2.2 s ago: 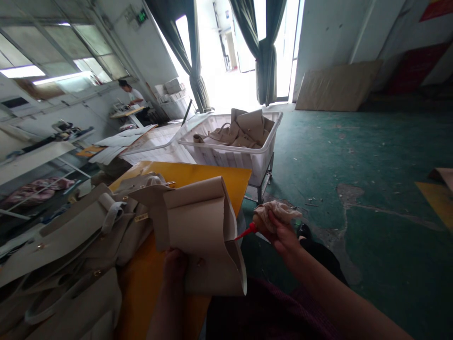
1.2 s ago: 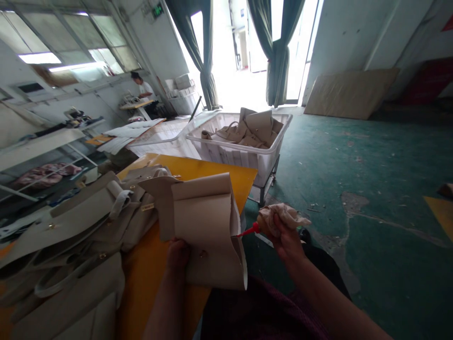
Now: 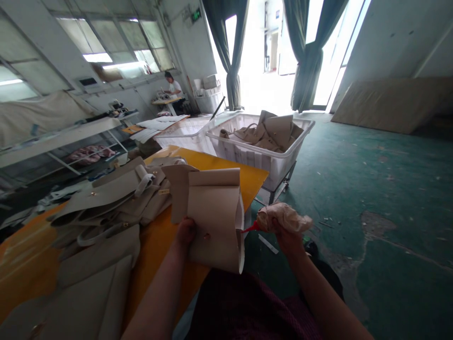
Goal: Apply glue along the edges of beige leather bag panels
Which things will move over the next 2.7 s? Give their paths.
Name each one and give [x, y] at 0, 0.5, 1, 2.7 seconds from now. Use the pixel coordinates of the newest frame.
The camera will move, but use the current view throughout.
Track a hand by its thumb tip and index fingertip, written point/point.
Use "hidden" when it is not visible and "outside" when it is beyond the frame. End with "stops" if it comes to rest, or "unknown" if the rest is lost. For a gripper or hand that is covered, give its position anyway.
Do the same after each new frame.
glue bottle with red nozzle, wrapped in cloth: [276, 218] [278, 215] [281, 215] [256, 179]
right hand: [272, 219]/[277, 210] [275, 214]/[279, 207] [279, 211]/[279, 208] [260, 183]/[257, 182]

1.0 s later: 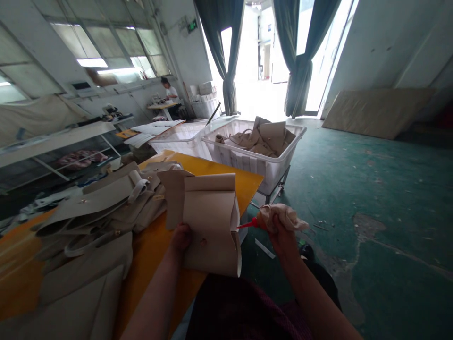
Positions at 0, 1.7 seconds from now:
glue bottle with red nozzle, wrapped in cloth: [276, 219] [252, 183]
right hand: [274, 215]/[273, 211] [255, 188]/[252, 186]

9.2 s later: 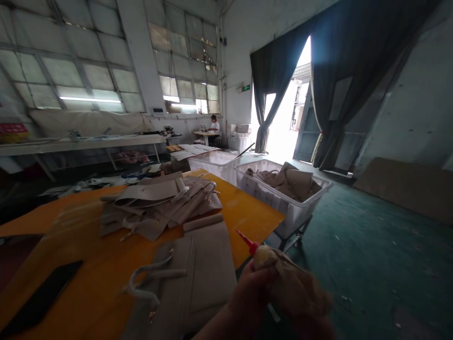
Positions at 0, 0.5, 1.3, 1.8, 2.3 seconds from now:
glue bottle with red nozzle, wrapped in cloth: [277, 269] [296, 280] [301, 269] [316, 279] [328, 281]
beige leather bag panel with pocket and handle: [191, 276] [191, 276] [195, 279] [198, 278] [210, 259]
left hand: [281, 276]/[280, 265] [293, 273]/[293, 266] [176, 278]/[182, 265] [173, 265]/[185, 251] [195, 228]/[206, 227]

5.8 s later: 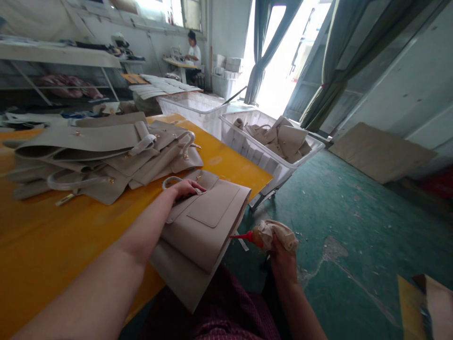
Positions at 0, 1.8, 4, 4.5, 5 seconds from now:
glue bottle with red nozzle, wrapped in cloth: hidden [255, 280] [280, 227] [276, 223] [279, 236]
left hand: [199, 197]/[205, 193] [199, 197]/[205, 191] [190, 216]/[175, 220] stops

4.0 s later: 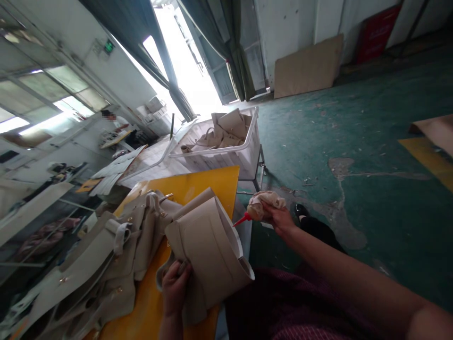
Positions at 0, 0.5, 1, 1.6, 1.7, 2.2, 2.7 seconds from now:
glue bottle with red nozzle, wrapped in cloth: [262, 206] [256, 207] [264, 215] [269, 226] stops
right hand: [259, 202]/[263, 200] [253, 203]/[256, 200] [262, 210]/[266, 207] [263, 220]/[267, 216] [265, 221]/[270, 217] [267, 221]/[272, 220] [269, 220]/[271, 217]

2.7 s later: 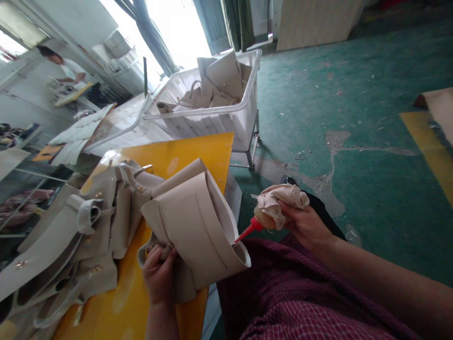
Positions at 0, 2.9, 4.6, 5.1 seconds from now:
glue bottle with red nozzle, wrapped in cloth: [275, 208] [291, 227] hidden [221, 290]
beige leather bag panel with pocket and handle: [193, 231] [192, 227] outside outside
left hand: [176, 246]/[171, 263] [178, 243]/[170, 256] outside outside
right hand: [274, 201]/[273, 196] [293, 223]/[288, 213] unknown

